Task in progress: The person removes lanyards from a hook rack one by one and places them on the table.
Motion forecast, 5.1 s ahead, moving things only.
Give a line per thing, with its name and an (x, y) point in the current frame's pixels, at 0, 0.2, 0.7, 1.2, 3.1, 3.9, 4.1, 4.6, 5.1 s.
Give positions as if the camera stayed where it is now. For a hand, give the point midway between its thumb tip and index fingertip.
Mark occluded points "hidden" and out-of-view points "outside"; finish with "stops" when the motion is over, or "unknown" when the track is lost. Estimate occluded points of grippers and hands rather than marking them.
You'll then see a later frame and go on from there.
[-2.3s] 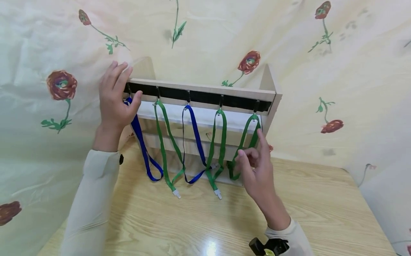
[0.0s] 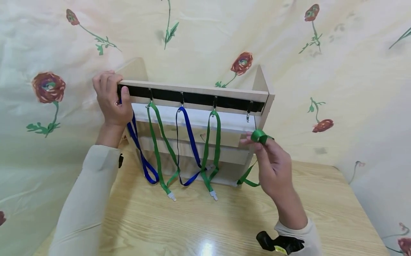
green lanyard: (258, 139) (271, 136) (306, 122) (318, 143) hidden (319, 168) (319, 168) (318, 165) (318, 165)
right hand: (258, 142) (272, 136) (311, 122) (330, 113) unknown

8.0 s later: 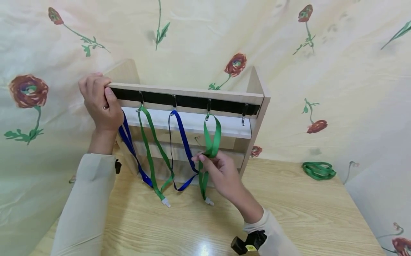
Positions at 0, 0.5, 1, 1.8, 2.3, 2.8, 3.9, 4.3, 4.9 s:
green lanyard: (210, 151) (217, 147) (232, 148) (284, 140) (313, 133) (309, 133) (288, 159) (285, 165) (280, 165)
right hand: (205, 158) (212, 156) (226, 156) (283, 146) (313, 133) (312, 129) (304, 153) (298, 159) (295, 164)

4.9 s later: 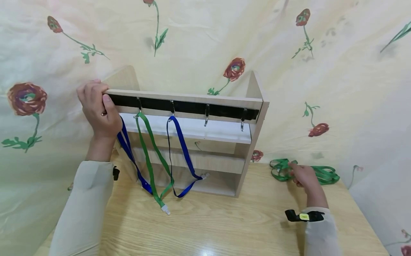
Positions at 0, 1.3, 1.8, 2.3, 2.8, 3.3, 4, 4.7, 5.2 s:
blue lanyard: (182, 158) (182, 158) (182, 158) (182, 158) (182, 158) (170, 152) (176, 150) (194, 158) (205, 185)
right hand: (297, 168) (279, 153) (245, 166) (209, 165) (186, 163) (171, 174) (178, 168) (197, 164) (216, 171)

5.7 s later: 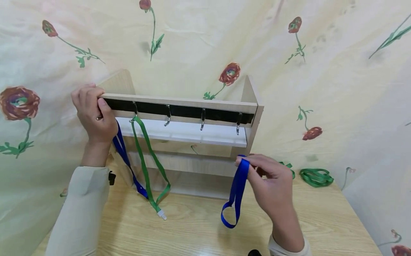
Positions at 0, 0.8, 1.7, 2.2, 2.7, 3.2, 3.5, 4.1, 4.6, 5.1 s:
blue lanyard: (239, 183) (277, 167) (268, 158) (265, 167) (262, 177) (263, 180) (263, 181) (264, 181) (263, 181) (255, 179)
right hand: (247, 162) (290, 152) (280, 153) (273, 158) (268, 172) (270, 182) (273, 186) (279, 178) (278, 178) (274, 178)

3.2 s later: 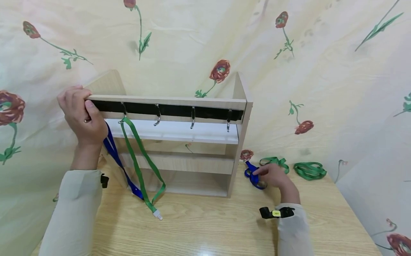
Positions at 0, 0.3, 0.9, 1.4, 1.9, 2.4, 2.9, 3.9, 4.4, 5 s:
blue lanyard: (254, 176) (255, 176) (255, 176) (254, 176) (245, 175) stops
right hand: (264, 177) (267, 181) (272, 172) (272, 172) (267, 172) (272, 158) (267, 150) (225, 170) (200, 177) (164, 176)

